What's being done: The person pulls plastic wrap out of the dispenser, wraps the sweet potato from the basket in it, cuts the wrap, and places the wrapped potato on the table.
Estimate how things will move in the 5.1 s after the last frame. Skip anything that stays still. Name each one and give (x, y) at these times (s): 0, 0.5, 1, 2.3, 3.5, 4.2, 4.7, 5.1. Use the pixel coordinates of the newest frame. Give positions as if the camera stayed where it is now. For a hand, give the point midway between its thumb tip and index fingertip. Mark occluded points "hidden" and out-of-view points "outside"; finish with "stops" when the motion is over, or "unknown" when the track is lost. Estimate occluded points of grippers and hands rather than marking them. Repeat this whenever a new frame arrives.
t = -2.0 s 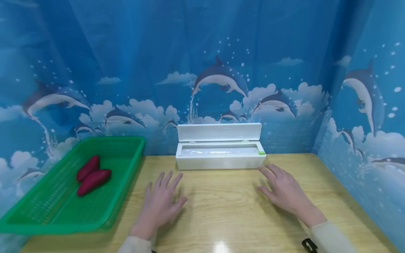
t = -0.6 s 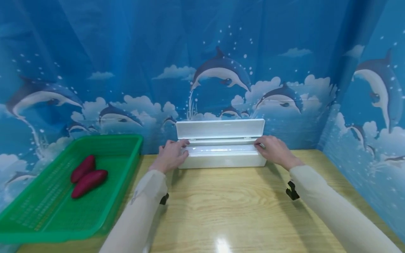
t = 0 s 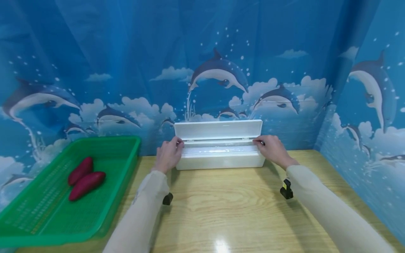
clear plastic wrap sheet: (220, 148) (220, 144) (220, 142) (220, 135) (219, 127) (219, 124) (220, 122) (221, 131)
left hand: (183, 144) (181, 137) (179, 132) (175, 116) (171, 103) (170, 99) (169, 97) (166, 112)
right hand: (253, 142) (255, 134) (258, 131) (262, 113) (266, 98) (267, 93) (271, 91) (277, 105)

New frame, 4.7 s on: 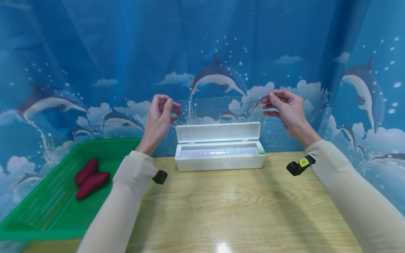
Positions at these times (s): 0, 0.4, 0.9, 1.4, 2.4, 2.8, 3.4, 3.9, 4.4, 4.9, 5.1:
clear plastic wrap sheet: (220, 124) (221, 132) (221, 151) (222, 166) (225, 183) (225, 187) (224, 189) (221, 191) stops
left hand: (172, 100) (169, 115) (169, 148) (173, 176) (193, 211) (195, 209) (196, 206) (189, 201) (166, 187) (141, 163) (138, 156)
right hand: (267, 94) (273, 108) (277, 140) (275, 169) (268, 202) (268, 196) (260, 190) (252, 194) stops

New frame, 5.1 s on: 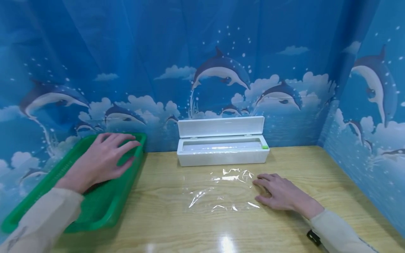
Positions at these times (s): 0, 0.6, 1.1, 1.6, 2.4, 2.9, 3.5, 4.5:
purple sweet potato: (97, 179) (97, 179) (97, 179) (97, 179) (100, 176) (101, 166) (103, 153) (136, 148)
left hand: (140, 151) (119, 154) (115, 156) (106, 174) (106, 175) (108, 165) (111, 154) (145, 153)

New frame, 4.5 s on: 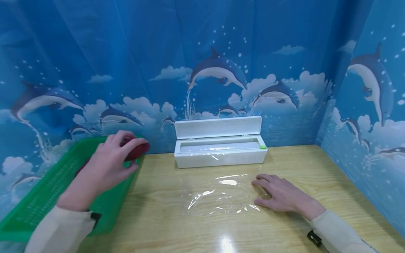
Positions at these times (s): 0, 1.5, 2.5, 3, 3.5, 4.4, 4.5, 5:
purple sweet potato: (130, 152) (187, 170) (215, 178) (224, 180) stops
left hand: (141, 155) (196, 172) (224, 179) (232, 181) (229, 181) (204, 197) (197, 206) (186, 217)
right hand: (253, 191) (252, 192) (253, 192) (253, 192) (254, 190) (270, 210) (270, 211) (271, 205)

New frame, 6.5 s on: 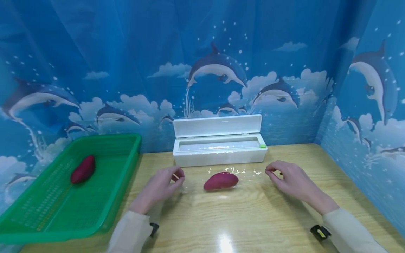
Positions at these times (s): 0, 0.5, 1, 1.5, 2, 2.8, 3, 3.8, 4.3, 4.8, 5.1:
purple sweet potato: (221, 181) (221, 181) (221, 181) (221, 181) (222, 182) (220, 177) (220, 175) (220, 168) (221, 169) (225, 169) (225, 169)
clear plastic wrap sheet: (223, 176) (223, 175) (222, 176) (223, 178) (226, 178) (223, 174) (222, 173) (221, 166) (224, 168) (232, 168) (232, 168)
left hand: (184, 180) (183, 177) (184, 178) (187, 169) (218, 185) (217, 179) (217, 177) (213, 171) (216, 169) (225, 159) (239, 150)
right hand: (266, 173) (262, 172) (262, 174) (261, 174) (262, 174) (231, 179) (229, 176) (231, 166) (266, 149) (262, 147) (260, 146)

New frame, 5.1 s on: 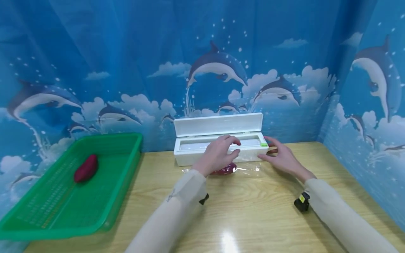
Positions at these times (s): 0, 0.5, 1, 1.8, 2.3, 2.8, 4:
green sliding cutter: (263, 144) (263, 144) (263, 144) (264, 145) (262, 145) (260, 144) (248, 145)
left hand: (240, 148) (255, 142) (262, 143) (262, 144) (258, 144) (257, 143) (244, 145)

